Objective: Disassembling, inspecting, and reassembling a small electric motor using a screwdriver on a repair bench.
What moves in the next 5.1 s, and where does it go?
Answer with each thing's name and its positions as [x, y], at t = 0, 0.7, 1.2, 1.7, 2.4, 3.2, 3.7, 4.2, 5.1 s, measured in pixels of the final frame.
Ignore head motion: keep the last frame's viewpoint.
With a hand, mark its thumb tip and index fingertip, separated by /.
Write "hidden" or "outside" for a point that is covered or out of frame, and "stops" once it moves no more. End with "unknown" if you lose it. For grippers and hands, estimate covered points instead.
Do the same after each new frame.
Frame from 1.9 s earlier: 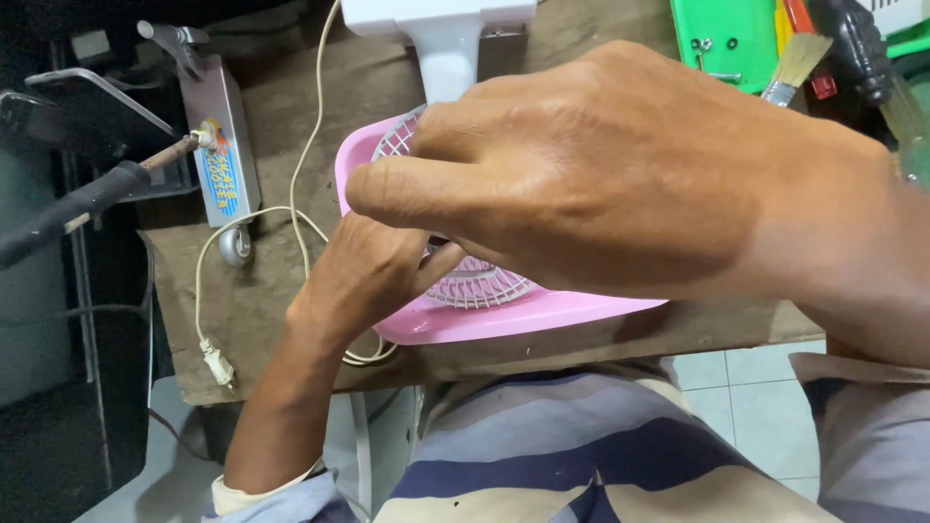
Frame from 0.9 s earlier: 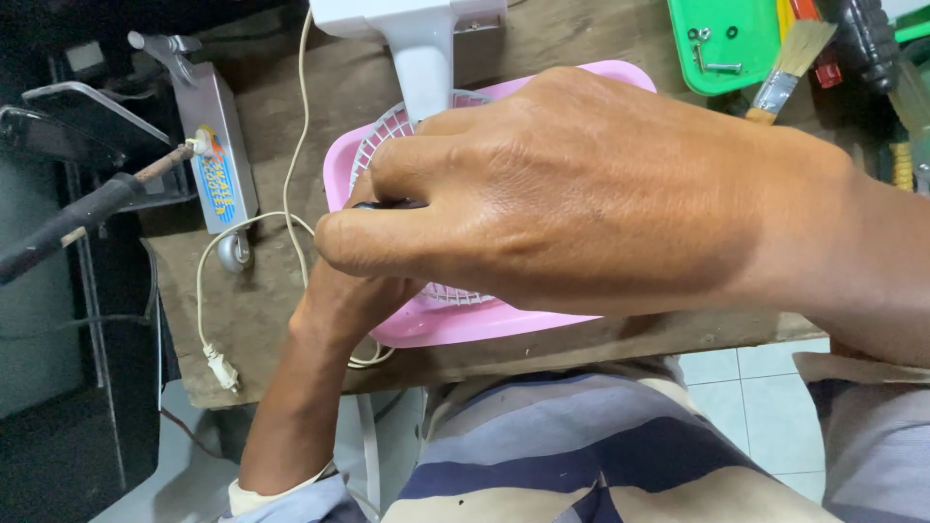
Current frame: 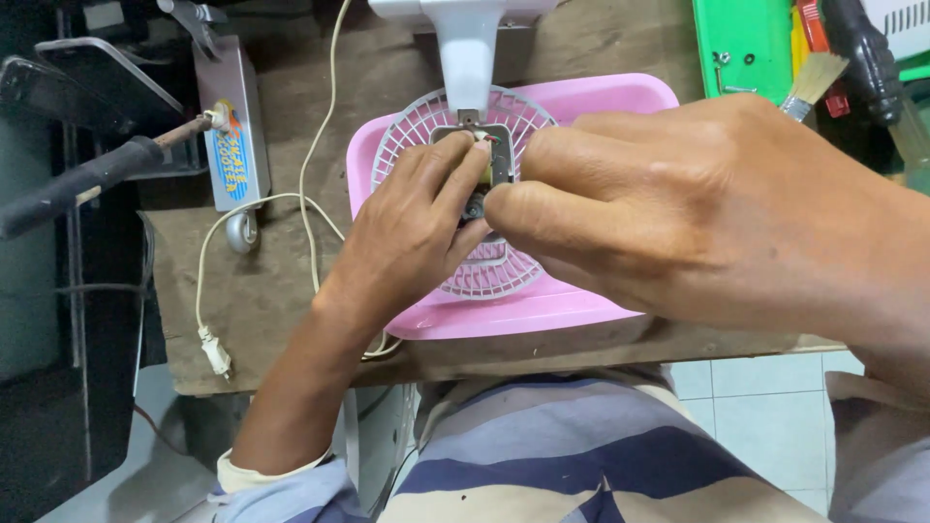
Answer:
black-handled screwdriver: hidden [492, 205] [527, 193] [517, 199] [502, 209] [625, 136] hidden hidden hidden
left hand: [499, 207]/[484, 144] [492, 229]/[474, 159] [492, 239]/[476, 161] [500, 211]/[509, 200] [499, 217]/[504, 207] [457, 243]/[445, 161] [468, 259]/[445, 152] [461, 251]/[447, 154] [485, 248]/[452, 155]
right hand: [534, 194]/[567, 229] [536, 204]/[521, 172] [487, 212]/[655, 245] [517, 271]/[460, 217] [478, 241]/[555, 194] [659, 142]/[657, 52] [784, 47]/[774, 47] [750, 63]/[758, 74] [752, 56]/[770, 70]

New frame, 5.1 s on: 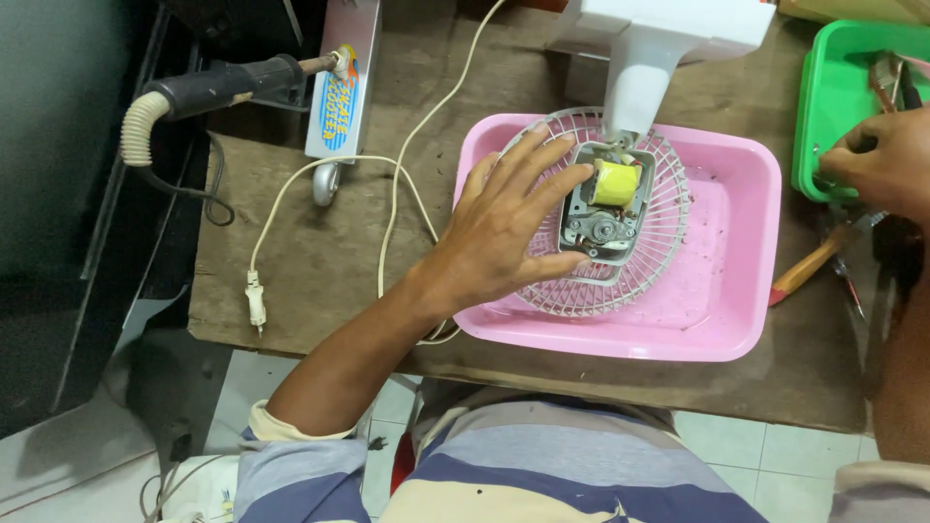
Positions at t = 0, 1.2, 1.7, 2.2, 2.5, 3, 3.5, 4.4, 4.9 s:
black-handled screwdriver: hidden [700, 186] [755, 210] [812, 235] [846, 250] [751, 217] [682, 210] [664, 216] [636, 224]
left hand: [581, 266]/[587, 170] [557, 215]/[566, 187] [569, 208]/[579, 197] [572, 213]/[583, 212] [565, 216]/[579, 212] [559, 212]/[570, 197] stops
right hand: [823, 157]/[833, 174] [657, 197]/[663, 162] unknown

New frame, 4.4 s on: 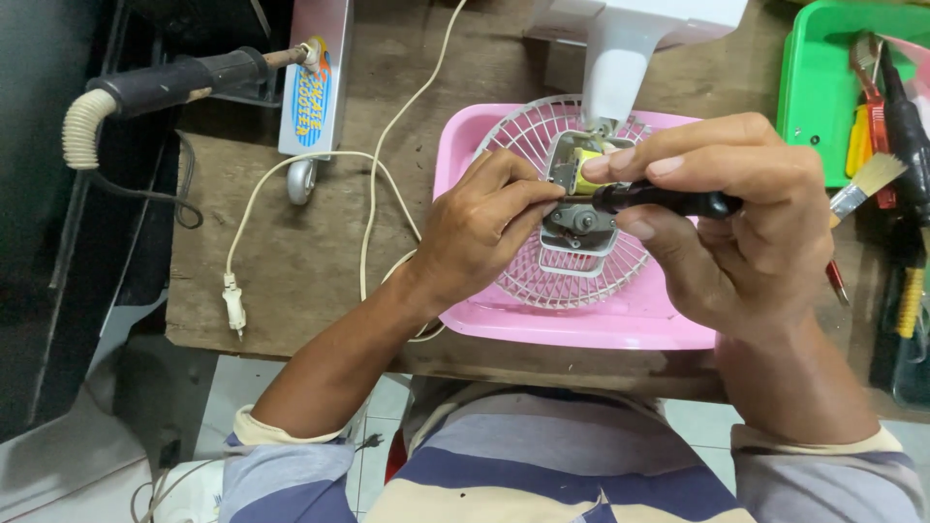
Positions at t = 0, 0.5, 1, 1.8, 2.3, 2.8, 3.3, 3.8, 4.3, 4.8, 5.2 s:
black-handled screwdriver: [651, 198] [622, 207] [607, 190] [611, 203] [623, 208] [621, 199] [614, 205] [616, 190] [614, 215] [618, 201] [614, 199]
left hand: [551, 201]/[558, 188] [550, 202]/[559, 190] [544, 196]/[555, 184] [567, 201]/[575, 188] [573, 207]/[581, 187] [566, 202]/[586, 183] [571, 205]/[582, 185] [570, 202]/[581, 180] [564, 205]/[575, 192] stops
right hand: [628, 209]/[671, 174] [562, 236]/[596, 178] [615, 194]/[597, 135] [597, 266]/[599, 143] [584, 255]/[686, 185] [587, 232]/[675, 173] [577, 240]/[658, 181] [607, 213]/[626, 154] [619, 243]/[601, 184] [575, 250]/[667, 185] [602, 223]/[627, 162]

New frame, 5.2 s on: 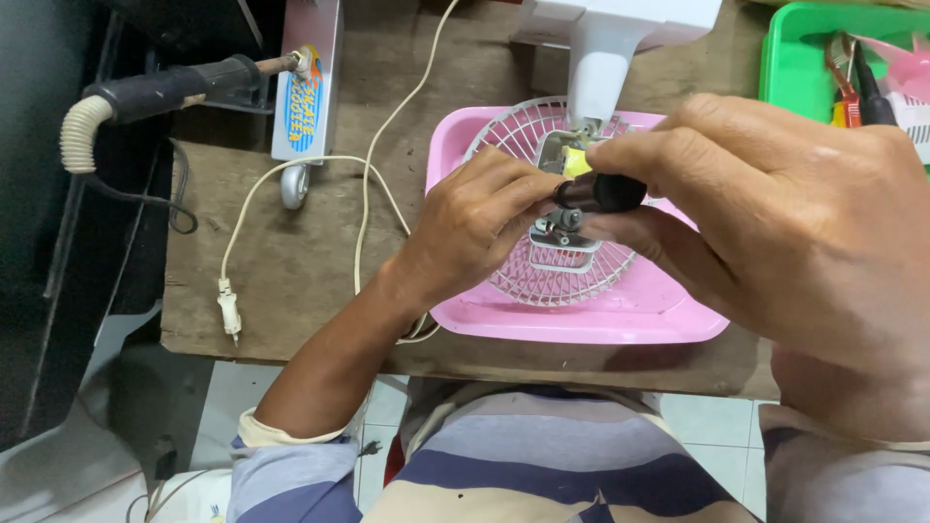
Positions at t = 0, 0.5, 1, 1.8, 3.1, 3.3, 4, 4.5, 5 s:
black-handled screwdriver: [597, 192] [593, 206] [589, 194] [603, 190] [732, 270] [735, 253] [708, 221] [693, 214] [691, 209]
left hand: [550, 199]/[561, 184] [547, 203]/[559, 187] [544, 204]/[558, 187] [554, 220]/[551, 162] [560, 244]/[555, 160] stops
right hand: [584, 213]/[607, 154] [601, 222]/[577, 156] [555, 220]/[629, 164] [557, 218]/[614, 153] [741, 172]/[717, 203] [771, 164]/[727, 177] [736, 266]/[750, 188] [723, 254]/[736, 179] [725, 250]/[739, 173]

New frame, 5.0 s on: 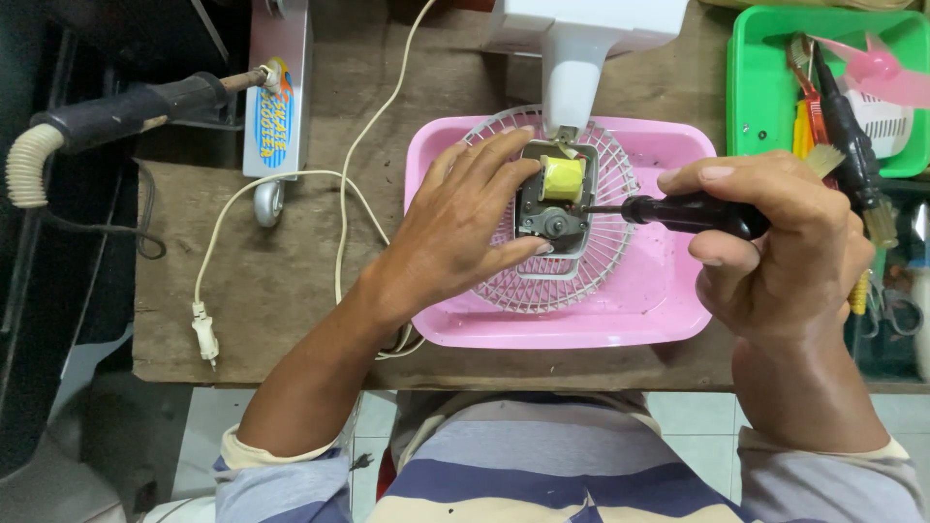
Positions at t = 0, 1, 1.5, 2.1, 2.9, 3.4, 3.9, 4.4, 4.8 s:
left hand: [543, 247]/[537, 166] [542, 247]/[536, 167] [654, 260]/[662, 185] [655, 233]/[678, 200] [644, 240]/[670, 202] [629, 226]/[650, 211] [641, 242]/[659, 208] [638, 232]/[657, 209] [634, 248]/[653, 213]
right hand: [711, 255]/[720, 177] [625, 227]/[715, 197] [627, 224]/[718, 200] [721, 245]/[723, 179] [708, 250]/[676, 179] [624, 235]/[767, 258] [696, 261]/[681, 194] [649, 227]/[725, 199] [671, 255]/[695, 188]

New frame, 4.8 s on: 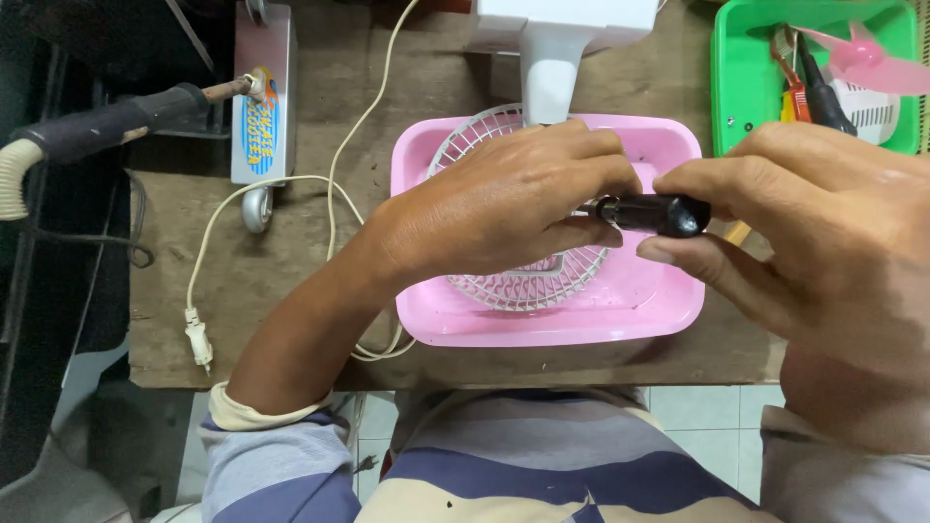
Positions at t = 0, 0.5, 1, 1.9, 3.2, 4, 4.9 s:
left hand: [611, 239]/[629, 203] [606, 234]/[646, 192] [619, 227]/[615, 205] [610, 223]/[613, 201] [601, 230]/[628, 202] [605, 232]/[624, 205] [598, 224]/[626, 204]
right hand: [644, 244]/[664, 176] [667, 253]/[645, 174] [620, 224]/[685, 187] [649, 257]/[631, 181] [651, 262]/[639, 171] [648, 252]/[661, 188] [641, 245]/[659, 178]

